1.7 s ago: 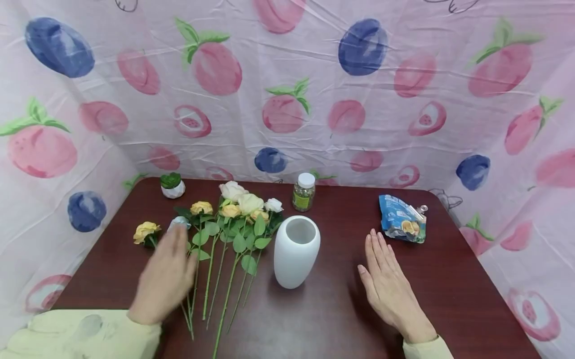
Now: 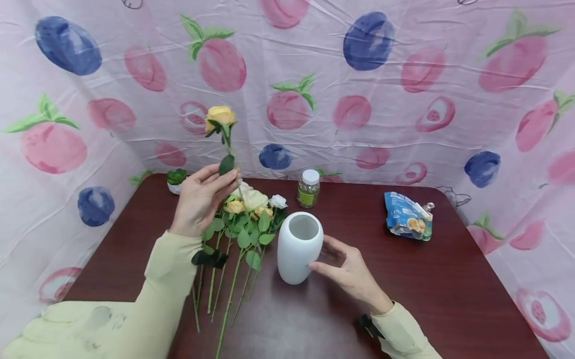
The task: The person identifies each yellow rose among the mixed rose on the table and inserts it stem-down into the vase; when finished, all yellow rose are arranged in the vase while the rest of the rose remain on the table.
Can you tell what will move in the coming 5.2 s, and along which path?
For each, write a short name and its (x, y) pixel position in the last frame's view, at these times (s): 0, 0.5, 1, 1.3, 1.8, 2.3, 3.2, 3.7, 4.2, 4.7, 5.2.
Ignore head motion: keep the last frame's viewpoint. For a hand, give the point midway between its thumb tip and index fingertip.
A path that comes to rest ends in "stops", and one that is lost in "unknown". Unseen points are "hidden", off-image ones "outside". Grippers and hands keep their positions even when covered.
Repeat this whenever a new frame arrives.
yellow rose: (220, 118) (257, 86) (297, 100) (308, 118) (322, 140) (322, 163) (324, 194) stops
yellow rose: (206, 203) (206, 203) (206, 203) (206, 203) (206, 203) (206, 203) (206, 203) (206, 203) (203, 202) (198, 179) (204, 161)
left hand: (237, 169) (271, 143) (303, 159) (311, 178) (315, 199) (313, 210) (278, 198) (211, 236) (210, 246) (210, 225) (220, 211)

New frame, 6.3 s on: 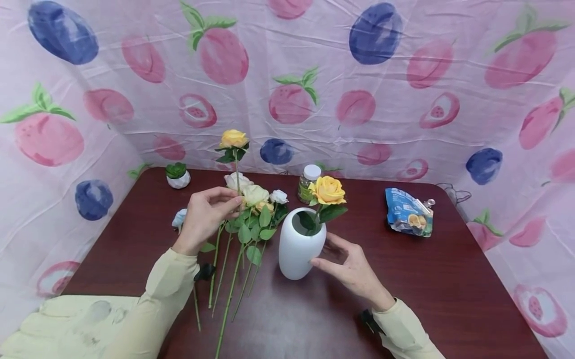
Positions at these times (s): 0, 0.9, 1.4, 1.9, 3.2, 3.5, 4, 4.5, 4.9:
yellow rose: (234, 140) (252, 121) (259, 95) (268, 52) (309, 97) (317, 118) (318, 138) (308, 171) (302, 179)
left hand: (247, 198) (261, 189) (267, 171) (282, 142) (312, 175) (313, 190) (314, 204) (311, 206) (301, 206)

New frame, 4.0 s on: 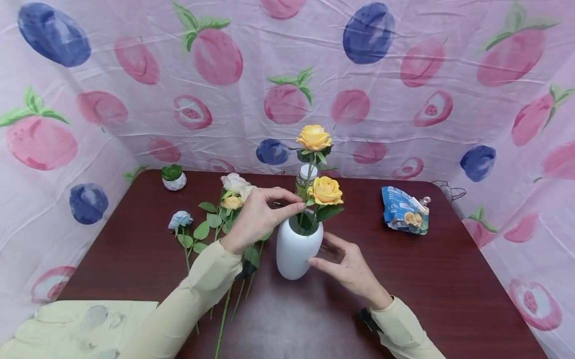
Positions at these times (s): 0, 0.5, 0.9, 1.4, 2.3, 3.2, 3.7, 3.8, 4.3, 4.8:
yellow rose: (314, 138) (303, 171) (298, 178) stops
yellow rose: (233, 202) (233, 202) (233, 202) (233, 202) (232, 201) (215, 122) (212, 96) (211, 94) (202, 68) (219, 84)
left hand: (310, 204) (308, 205) (298, 206) (243, 221) (233, 241) (245, 184) (250, 165) (250, 163) (250, 146) (262, 154)

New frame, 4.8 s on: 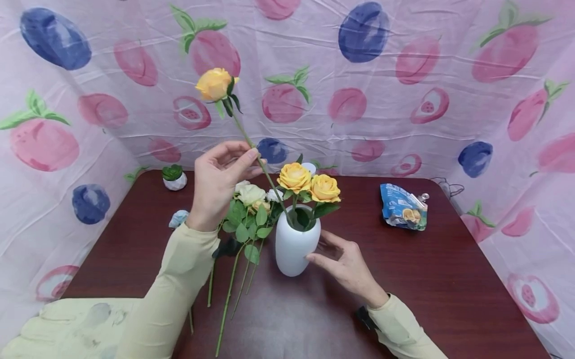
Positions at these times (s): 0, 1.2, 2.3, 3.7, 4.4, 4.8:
yellow rose: (215, 85) (269, 151) (268, 176) (267, 181) stops
yellow rose with light green leaves: (261, 205) hidden hidden (259, 204) (246, 174) (214, 132)
left hand: (259, 152) (293, 205) (291, 209) (258, 255) (244, 232) (235, 210)

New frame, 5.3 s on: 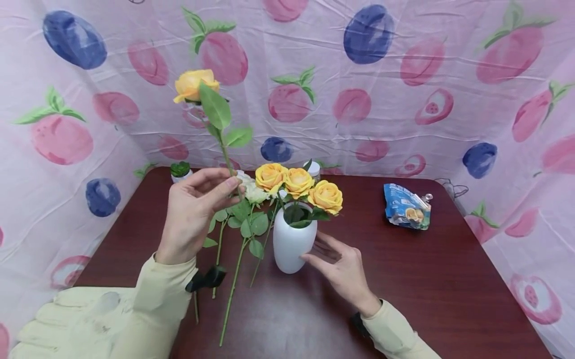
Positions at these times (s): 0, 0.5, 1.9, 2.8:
yellow rose with light green leaves: (195, 86) (182, 64) (255, 165) (260, 194)
left hand: (239, 179) (253, 157) (291, 216) (290, 214)

